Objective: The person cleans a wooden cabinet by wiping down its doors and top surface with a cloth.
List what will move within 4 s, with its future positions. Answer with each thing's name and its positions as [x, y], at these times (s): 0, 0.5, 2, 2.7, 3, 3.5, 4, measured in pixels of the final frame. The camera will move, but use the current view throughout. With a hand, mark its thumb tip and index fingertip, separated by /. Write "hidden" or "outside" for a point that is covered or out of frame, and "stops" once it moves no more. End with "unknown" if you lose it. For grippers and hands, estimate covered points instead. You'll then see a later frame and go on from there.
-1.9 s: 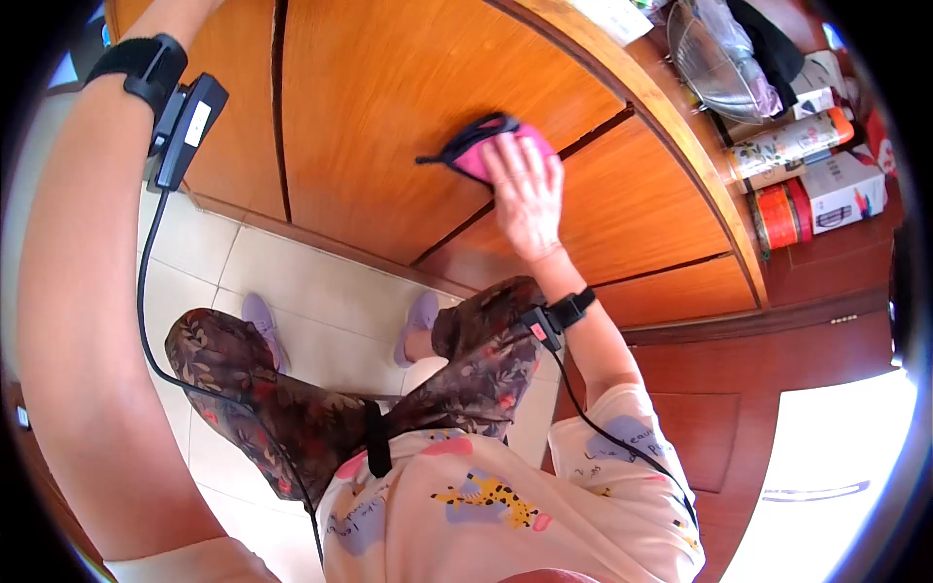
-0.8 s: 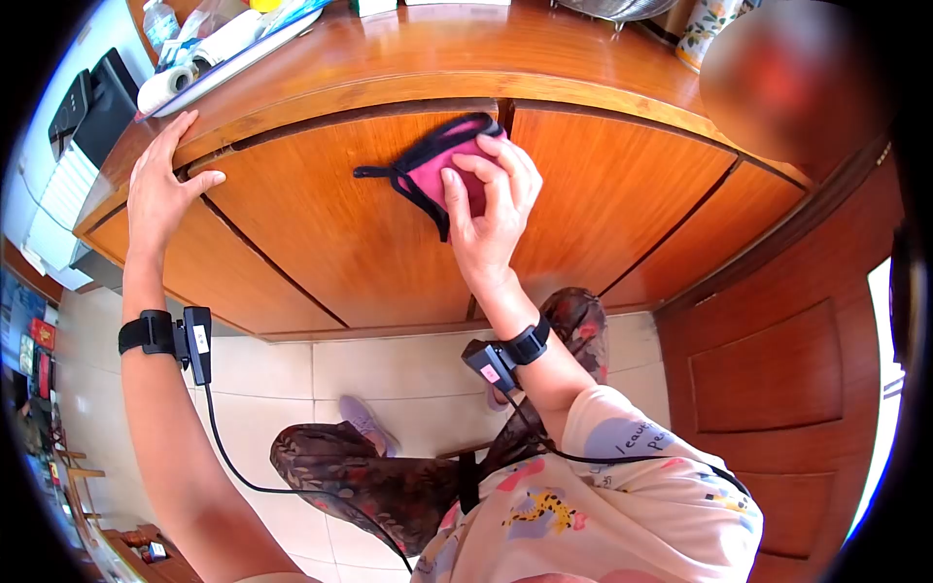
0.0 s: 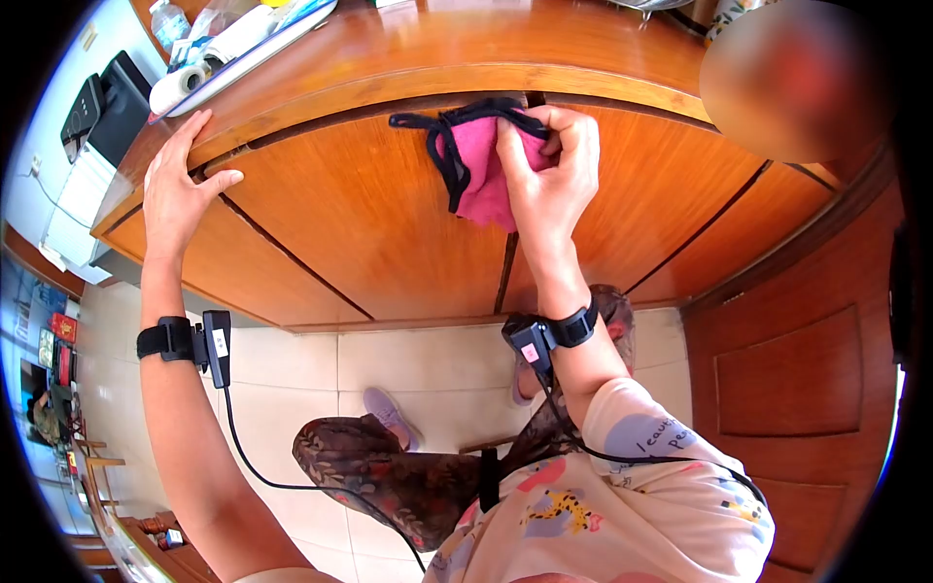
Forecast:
pink cloth with black trim: [488, 160] [496, 176] [550, 185] [556, 161] [554, 186] [561, 155] [460, 199]
right hand: [510, 133]/[533, 130] [510, 136]/[529, 131] [561, 170]/[568, 163] [580, 125]/[593, 114] [571, 147]/[580, 139] [578, 128]/[593, 120] [500, 168]/[481, 166]

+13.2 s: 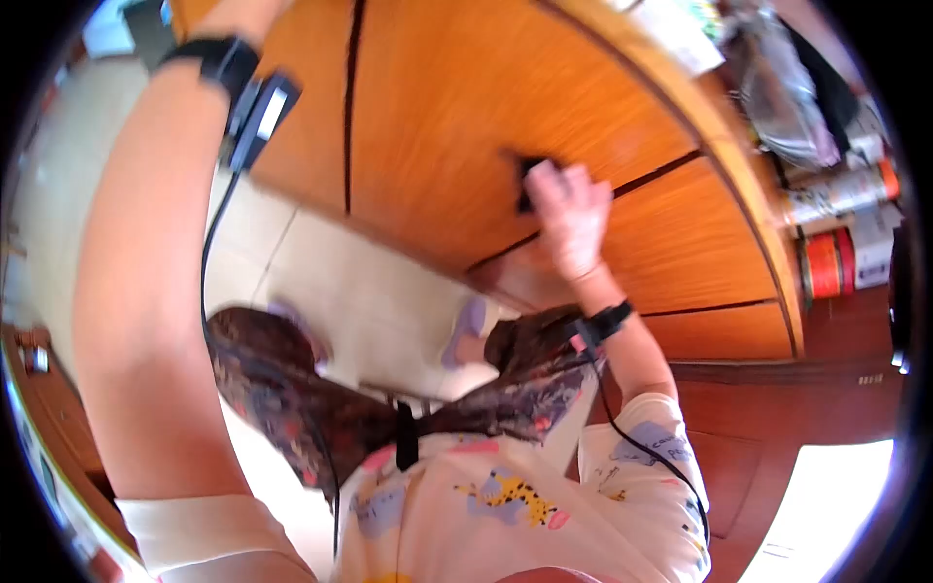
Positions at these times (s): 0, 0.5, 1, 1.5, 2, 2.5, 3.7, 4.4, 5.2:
pink cloth with black trim: [542, 182] [605, 186] [529, 237] [499, 297] [784, 191] [769, 162] [793, 233] [767, 145] outside
left hand: [386, 5]/outside outside outside [683, 560]/[684, 552] [706, 557]/[709, 554] [731, 535]/[737, 533] [662, 53]/[661, 26] [624, 10]/outside [643, 5]/outside
right hand: [524, 226]/[508, 195] [627, 204]/[623, 168] [543, 251]/[533, 225] [523, 272]/[502, 215] [781, 166]/[798, 154] [769, 180]/[796, 162] [795, 244]/[798, 228] [761, 167]/[752, 125] outside

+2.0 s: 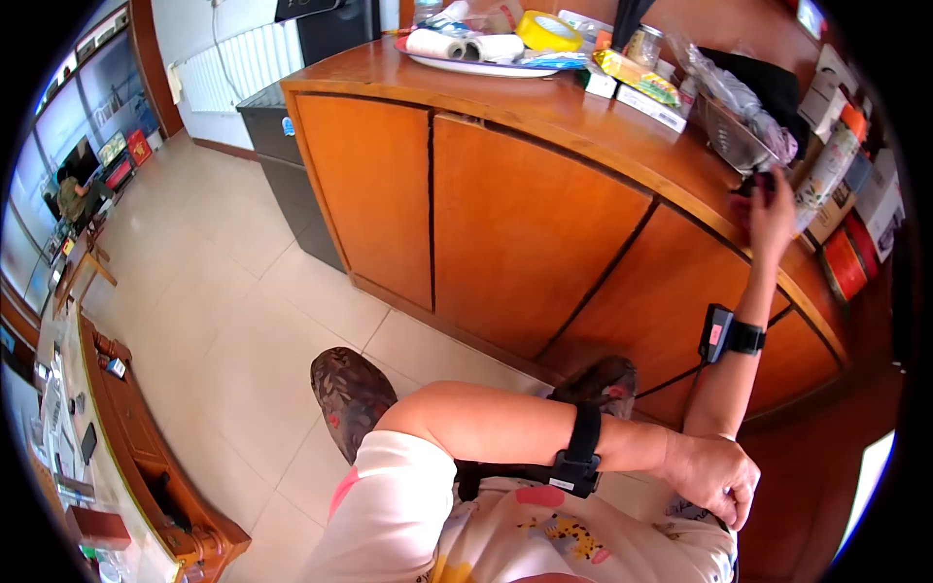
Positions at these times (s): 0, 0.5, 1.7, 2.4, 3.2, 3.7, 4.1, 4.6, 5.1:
pink cloth with black trim: [754, 201] [714, 181] [804, 244] [709, 168] [575, 84] [706, 180] [770, 224] [578, 114] [636, 140]
left hand: [725, 532]/[731, 532] [765, 524]/[770, 520] [597, 140]/[597, 121] [568, 122]/[559, 110] [573, 115]/[558, 62] [567, 119]/[552, 69] [561, 117]/[555, 73] [664, 144]/[659, 115] [684, 180]/[667, 150]
right hand: [743, 181]/[755, 163] [718, 194]/[744, 169] [806, 254]/[809, 238] [703, 187]/[698, 159] [545, 107]/[534, 97] [731, 212]/[734, 196] [750, 214]/[753, 211] [620, 158]/[621, 158] [747, 209]/[743, 202]

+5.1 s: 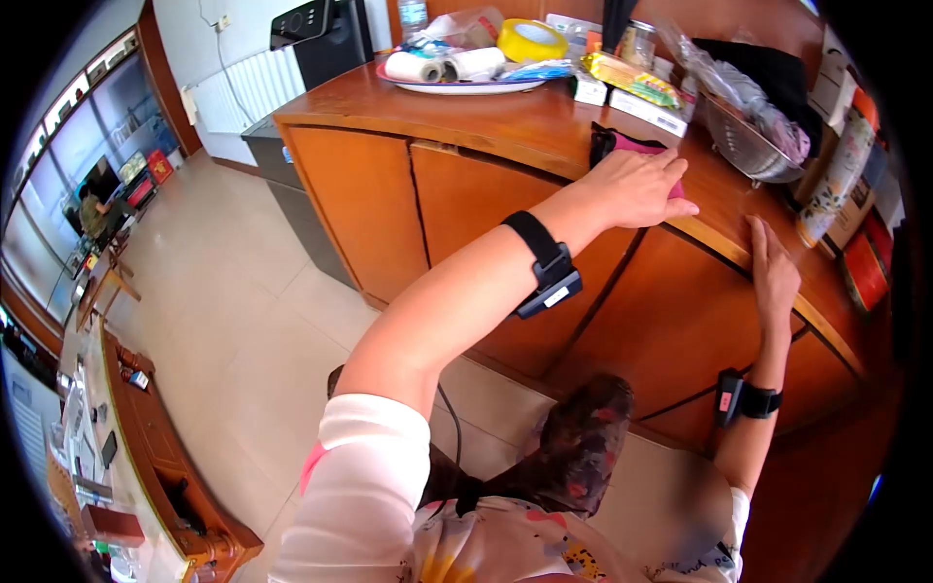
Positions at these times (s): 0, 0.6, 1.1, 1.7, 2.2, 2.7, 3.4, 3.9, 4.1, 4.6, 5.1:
pink cloth with black trim: [636, 157] [351, 103] [346, 108] [337, 104] [321, 109] [525, 147] [399, 127] [603, 178] [693, 221] [557, 161] [748, 268]
left hand: [691, 203]/[673, 167] [358, 90]/[365, 90] [371, 101]/[389, 98] [329, 100]/[338, 90] [340, 103]/[342, 98] [586, 171]/[586, 137] [398, 130]/[397, 101] [634, 202]/[638, 165] [719, 248]/[723, 212] [561, 173]/[573, 142] [765, 275]/[766, 256]
right hand: [765, 230]/[762, 221] [777, 241]/[769, 226] [777, 238]/[770, 226] [780, 239]/[772, 227] [777, 235]/[769, 226] [771, 233]/[765, 222] [774, 239]/[769, 225] [771, 231]/[764, 231] [770, 231]/[765, 229] [766, 232]/[765, 237] [795, 247]/[802, 227]

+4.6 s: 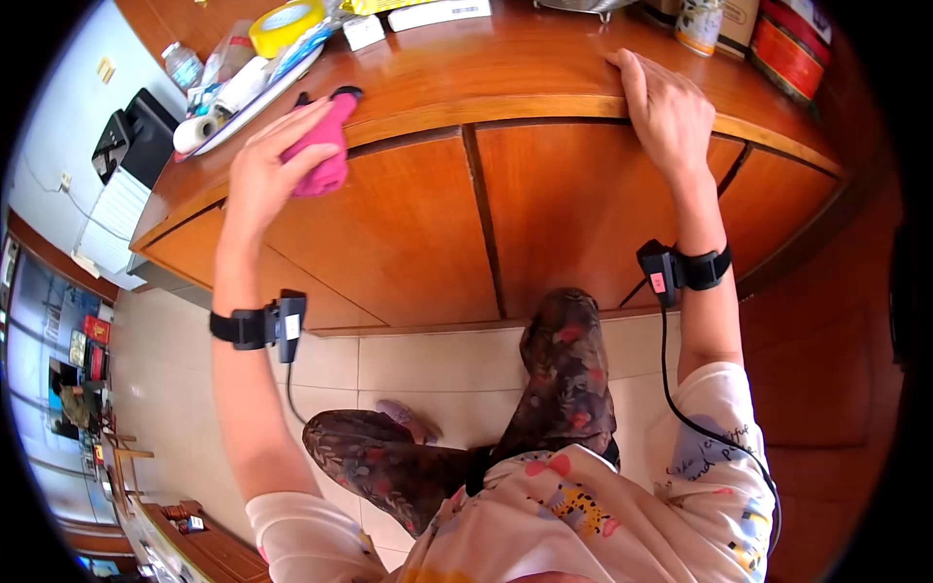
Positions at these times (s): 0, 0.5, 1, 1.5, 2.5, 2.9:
pink cloth with black trim: [316, 143] [616, 110] [613, 100] [733, 122] [801, 133] [832, 147]
left hand: [327, 152]/[324, 111] [643, 106]/[633, 83] [451, 95]/[438, 54] [471, 120]/[447, 57] [447, 119]/[441, 56] [451, 121]/[441, 56]
right hand: [614, 55]/[621, 63] [662, 52]/[659, 24] [594, 120]/[600, 75] [706, 120]/[714, 82] [818, 142]/[822, 127] [830, 144]/[840, 145]

